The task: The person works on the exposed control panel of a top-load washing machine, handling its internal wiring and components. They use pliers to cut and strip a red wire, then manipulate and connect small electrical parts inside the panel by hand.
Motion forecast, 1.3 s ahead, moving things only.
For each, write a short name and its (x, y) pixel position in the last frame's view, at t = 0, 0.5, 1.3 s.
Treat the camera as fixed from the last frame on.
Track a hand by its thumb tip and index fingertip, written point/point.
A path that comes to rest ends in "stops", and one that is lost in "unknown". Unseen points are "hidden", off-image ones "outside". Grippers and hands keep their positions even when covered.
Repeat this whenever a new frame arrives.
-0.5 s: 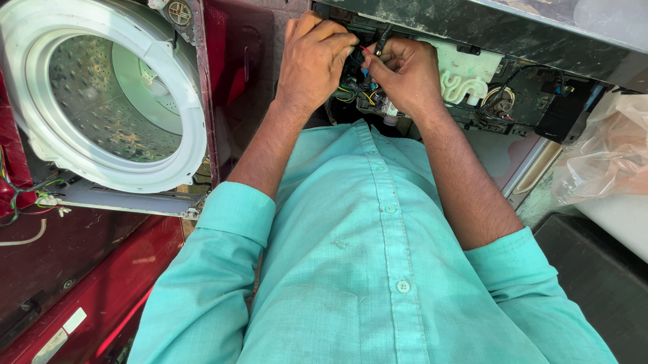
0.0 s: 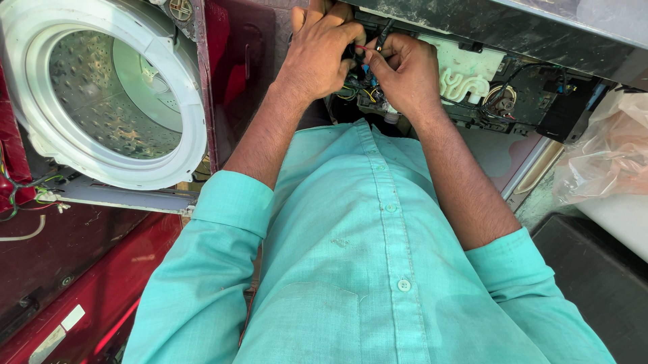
left hand: (359, 51)/(375, 25) (377, 41)/(372, 22) (358, 33)/(375, 12)
right hand: (360, 46)/(362, 44) (362, 46)/(363, 46) (362, 41)/(355, 33)

